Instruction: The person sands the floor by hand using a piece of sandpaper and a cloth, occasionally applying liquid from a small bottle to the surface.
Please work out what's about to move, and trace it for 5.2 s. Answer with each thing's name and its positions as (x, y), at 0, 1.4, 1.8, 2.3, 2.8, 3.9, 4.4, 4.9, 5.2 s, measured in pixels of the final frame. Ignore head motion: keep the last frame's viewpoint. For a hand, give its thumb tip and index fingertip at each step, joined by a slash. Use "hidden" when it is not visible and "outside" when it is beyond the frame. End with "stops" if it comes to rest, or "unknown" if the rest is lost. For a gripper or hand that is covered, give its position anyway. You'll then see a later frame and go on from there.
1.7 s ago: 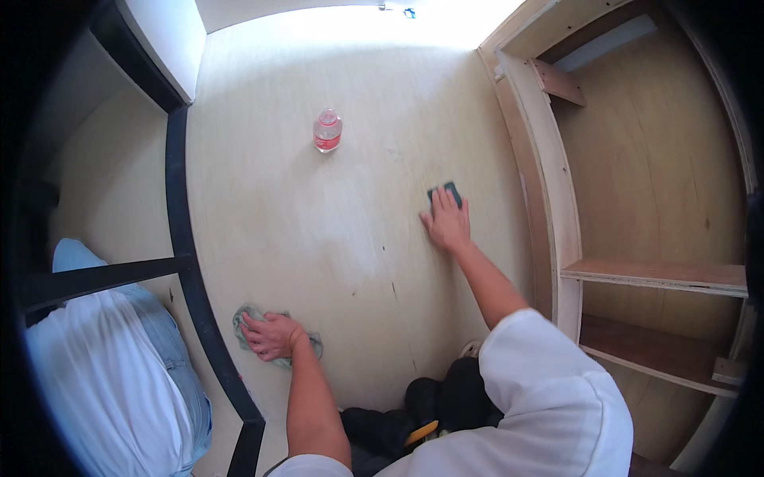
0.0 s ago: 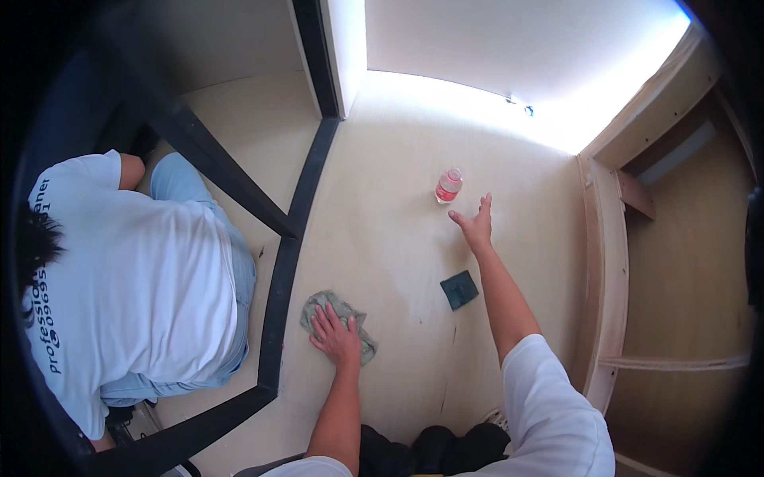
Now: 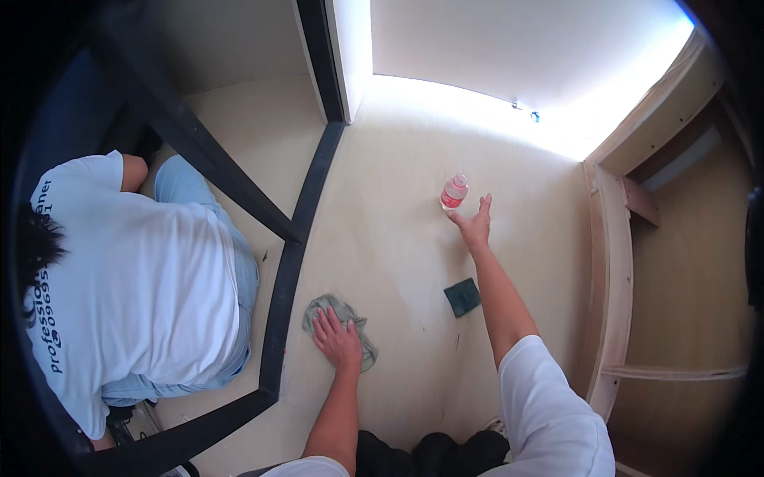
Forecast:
grey-green cloth: (339, 330) (392, 259) (348, 310) (363, 195) (412, 321) (421, 324) (509, 265) (529, 201) (498, 243)
dark green sanding pad: (463, 297) (463, 297) (463, 297) (463, 297) (462, 311) (522, 336) (522, 342) (515, 339) (514, 341)
small clear bottle with red label: (454, 193) (561, 296) (564, 293) stops
left hand: (346, 321)/(326, 306) (393, 265)/(403, 249) (352, 314)/(355, 296) (370, 188)/(368, 170) (405, 329)/(424, 325) (400, 336)/(420, 336) (499, 283)/(509, 278) (525, 204)/(535, 198) (477, 248)/(493, 253)
right hand: (449, 212)/(489, 194) (555, 295)/(578, 300) (553, 290)/(581, 291) (550, 314)/(570, 314) (449, 319)/(462, 305) (505, 346)/(520, 331) (502, 352)/(520, 337) (497, 351)/(514, 337) (497, 350)/(513, 338)

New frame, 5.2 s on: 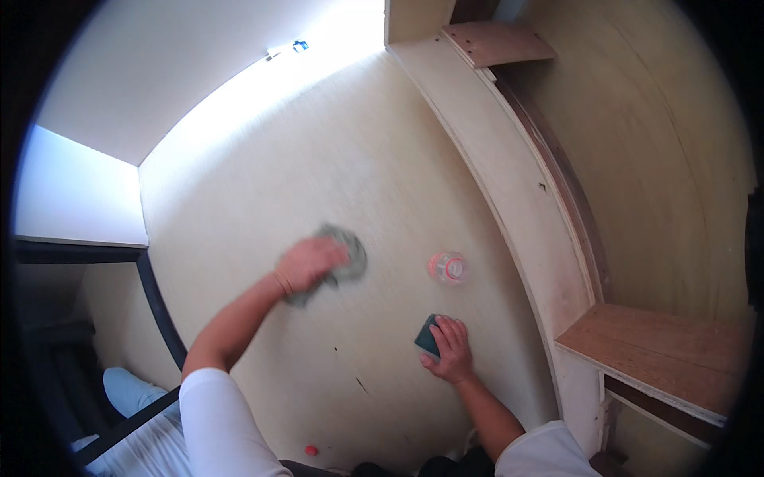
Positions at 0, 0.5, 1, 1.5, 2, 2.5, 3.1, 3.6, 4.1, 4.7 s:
grey-green cloth: (330, 261) (330, 279) (300, 307) (300, 307) (300, 307) (300, 307) (300, 307) (302, 309) (280, 252) (391, 223)
dark green sanding pad: (433, 336) (432, 321) (362, 192) (370, 145) (345, 195) (362, 167) (361, 176) (379, 431) stops
small clear bottle with red label: (448, 267) (448, 267) (448, 267) (448, 267) (448, 267) (448, 267) (448, 267) (448, 267) (446, 259) (460, 254)
left hand: (325, 264)/(345, 256) (339, 281)/(345, 258) (328, 310)/(316, 285) (330, 302)/(324, 283) (326, 312)/(317, 289) (330, 310)/(324, 289) (330, 310)/(318, 286) (320, 300)/(307, 278) (286, 233)/(274, 215) (405, 226)/(417, 205)
right hand: (421, 354)/(434, 328) (429, 325)/(433, 313) (377, 199)/(372, 190) (379, 152)/(374, 151) (360, 185)/(359, 186) (378, 171)/(374, 170) (369, 182)/(366, 178) (448, 324)/(465, 291) (423, 268)/(455, 232) (432, 263)/(460, 235)

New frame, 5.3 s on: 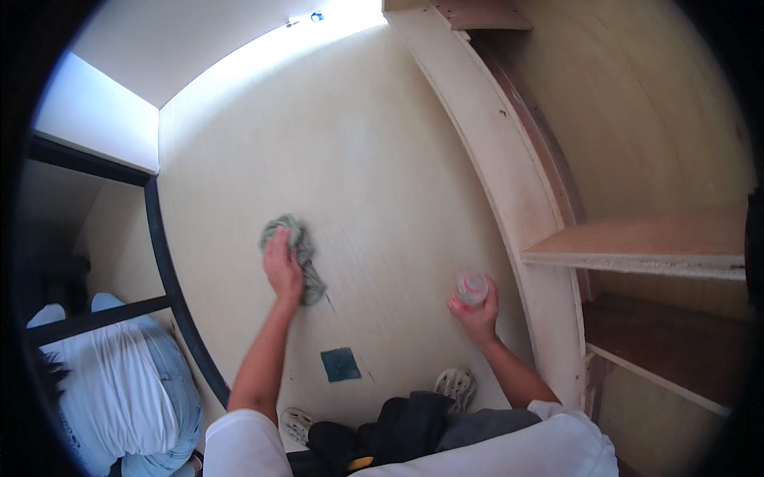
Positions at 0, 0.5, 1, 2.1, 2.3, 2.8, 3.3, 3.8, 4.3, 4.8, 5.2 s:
grey-green cloth: (292, 256) (390, 134) (458, 300) (315, 318) (299, 369) (320, 447) stops
dark green sanding pad: (340, 365) (340, 365) (340, 365) (340, 365) (340, 365) (340, 365) (354, 371) (359, 388) stops
small clear bottle with red label: (473, 290) (492, 316) (476, 316) (426, 210) (426, 210) (426, 210) (395, 239) (369, 280) (357, 291) (353, 255) (345, 249)
left hand: (293, 250)/(288, 231) (402, 129)/(406, 114) (484, 320)/(494, 309) (337, 307)/(345, 295) (316, 354)/(317, 339) (352, 412)/(346, 395) (366, 379)/(360, 361) (309, 389)/(292, 375) (299, 395)/(277, 383) stops
right hand: (450, 302)/(475, 277) (467, 342)/(491, 313) (454, 334)/(484, 298) (380, 352)/(373, 343) (369, 360)/(361, 354) (421, 217)/(467, 185) (400, 239)/(395, 215) (382, 272)/(364, 263) (376, 279)/(356, 272) (366, 250)/(354, 235) (360, 244)/(348, 229)

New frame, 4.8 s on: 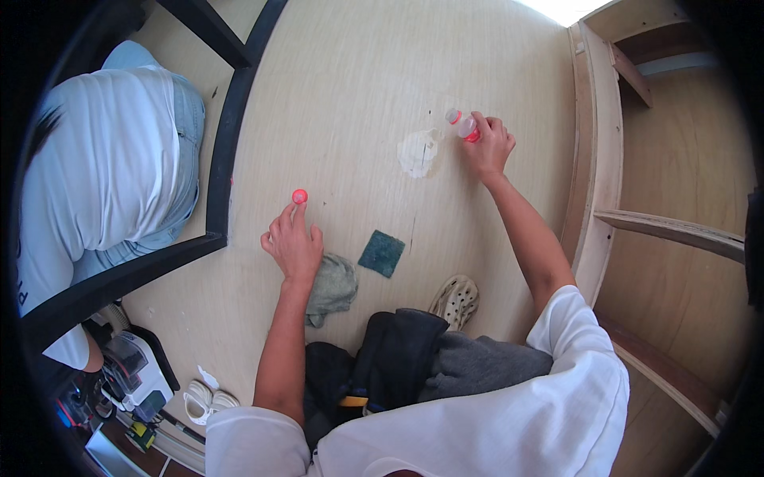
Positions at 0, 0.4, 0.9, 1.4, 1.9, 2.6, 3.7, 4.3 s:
grey-green cloth: (330, 287) (330, 287) (330, 287) (330, 287) (314, 281) (323, 282) (337, 279) (337, 279)
dark green sanding pad: (381, 253) (381, 253) (381, 253) (381, 253) (412, 198) (429, 181) (426, 226) (422, 267)
small clear bottle with red label: (467, 126) (461, 119) (516, 174) stops
left hand: (312, 230)/(301, 202) (312, 230)/(301, 205) (291, 220)/(282, 191) (284, 216)/(281, 211) (335, 303)/(335, 280) (348, 298)/(358, 289) (354, 288)/(360, 278) (352, 288)/(359, 277)
right hand: (469, 134)/(472, 116) (467, 128)/(468, 109) (503, 172)/(533, 169) (447, 261)/(440, 248) (426, 212)/(422, 198) (431, 192)/(430, 177) (427, 242)/(428, 228) (420, 272)/(422, 258)

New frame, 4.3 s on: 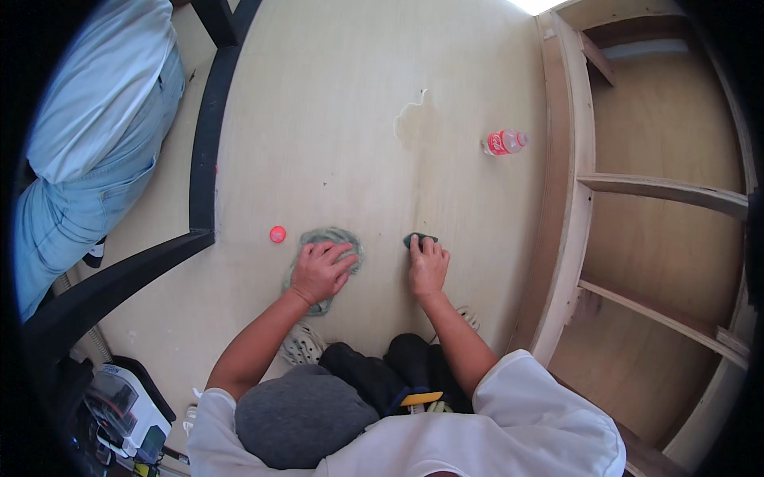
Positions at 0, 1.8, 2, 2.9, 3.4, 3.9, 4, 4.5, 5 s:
dark green sanding pad: (419, 242) (432, 226) (430, 229) (443, 219) (441, 219) (443, 218) (437, 226) (437, 219) (435, 227)
right hand: (416, 249)/(416, 234) (429, 240)/(428, 226) (427, 239)/(425, 224) (435, 234)/(433, 220) stops

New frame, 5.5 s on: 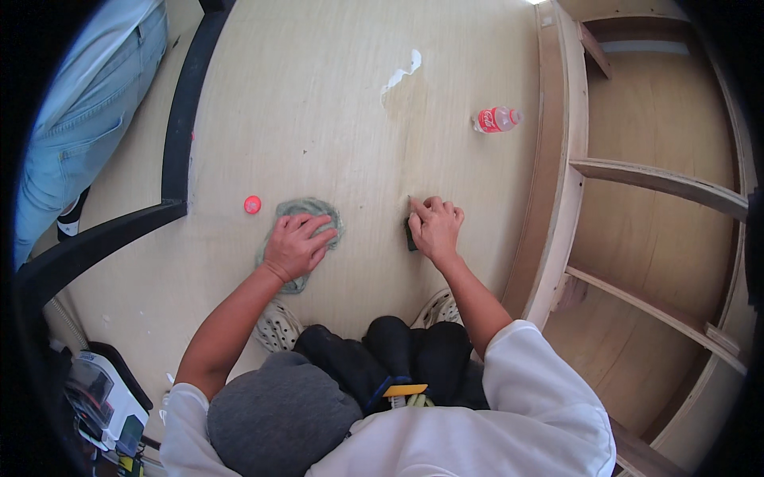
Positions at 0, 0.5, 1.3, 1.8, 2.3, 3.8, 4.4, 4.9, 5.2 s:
grey-green cloth: (301, 238) (301, 238) (301, 238) (290, 186) (287, 181) stops
dark green sanding pad: (413, 234) (413, 234) (413, 234) (413, 177) (413, 78) (415, 81) (445, 60) (423, 65) (420, 62)
left hand: (321, 247)/(333, 234) (321, 248)/(333, 233) (321, 247)/(332, 234) (309, 189)/(314, 170) (307, 193)/(312, 174) (309, 192)/(314, 175) stops
right hand: (418, 219)/(414, 204) (415, 221)/(409, 200) (417, 220)/(417, 200) (415, 190)/(412, 174) (418, 85)/(414, 76) (419, 89)/(417, 81) (447, 66)/(443, 59) (422, 77)/(422, 71) (422, 75)/(420, 68)

